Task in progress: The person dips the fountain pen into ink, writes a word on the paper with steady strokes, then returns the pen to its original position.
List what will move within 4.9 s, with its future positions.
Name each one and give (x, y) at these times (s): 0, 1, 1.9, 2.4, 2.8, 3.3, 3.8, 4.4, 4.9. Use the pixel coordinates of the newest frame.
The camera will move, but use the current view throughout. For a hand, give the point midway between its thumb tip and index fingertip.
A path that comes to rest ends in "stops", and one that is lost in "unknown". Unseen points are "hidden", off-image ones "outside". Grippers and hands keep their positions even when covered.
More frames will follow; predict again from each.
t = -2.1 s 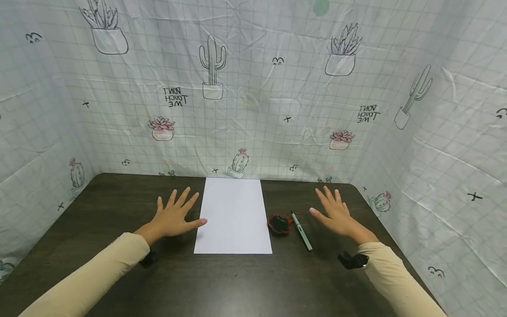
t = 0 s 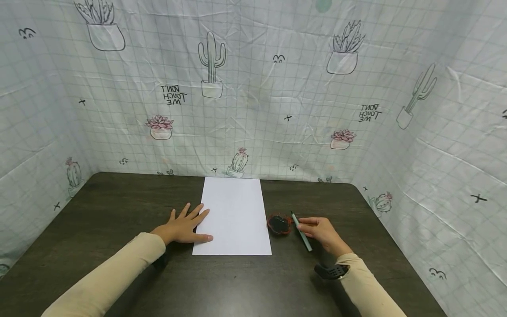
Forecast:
mint green fountain pen: (302, 232) (302, 227) (312, 211) (311, 214) (313, 212) (312, 211) (304, 215) (296, 215) (295, 213)
right hand: (306, 222) (307, 214) (306, 207) (303, 211) (305, 212) (303, 212) (297, 219) (290, 221) (290, 218)

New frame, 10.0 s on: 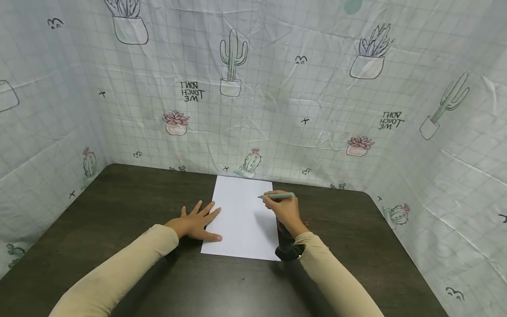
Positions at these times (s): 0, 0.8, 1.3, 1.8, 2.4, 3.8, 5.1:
mint green fountain pen: (277, 195) (254, 192) (248, 194) (248, 194) (246, 194) (265, 195) (262, 190)
right hand: (271, 195) (252, 194) (247, 196) (247, 197) (247, 197) (266, 198) (261, 190)

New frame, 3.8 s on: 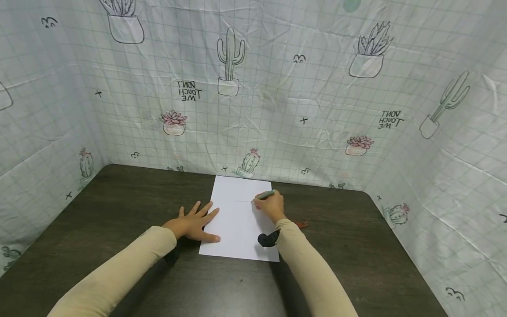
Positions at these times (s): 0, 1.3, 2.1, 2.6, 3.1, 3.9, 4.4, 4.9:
mint green fountain pen: (264, 195) (260, 190) (257, 190) (257, 192) (257, 193) (252, 202) stops
right hand: (264, 199) (260, 190) (257, 191) (258, 193) (258, 197) (252, 205) (248, 209) (246, 205)

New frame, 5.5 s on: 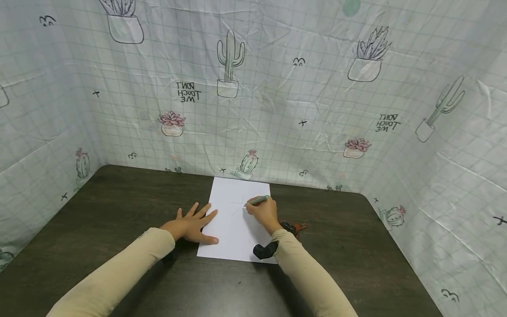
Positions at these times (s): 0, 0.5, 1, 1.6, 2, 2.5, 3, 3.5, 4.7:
mint green fountain pen: (257, 201) (255, 201) (255, 202) (259, 207) (261, 209) (263, 211) (265, 211) (264, 211) (294, 198)
right hand: (256, 203) (254, 203) (255, 204) (259, 211) (261, 213) (262, 215) (264, 216) (265, 216) (287, 198)

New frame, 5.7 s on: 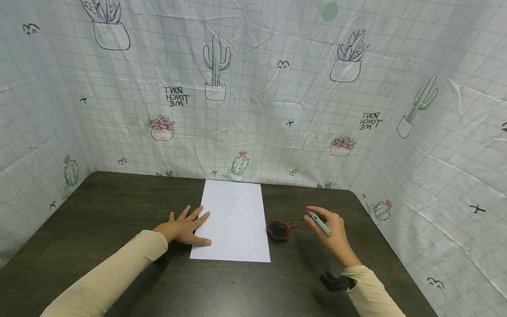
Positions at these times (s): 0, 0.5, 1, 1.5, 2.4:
mint green fountain pen: (319, 223) (309, 225) (304, 226) (303, 231) hidden

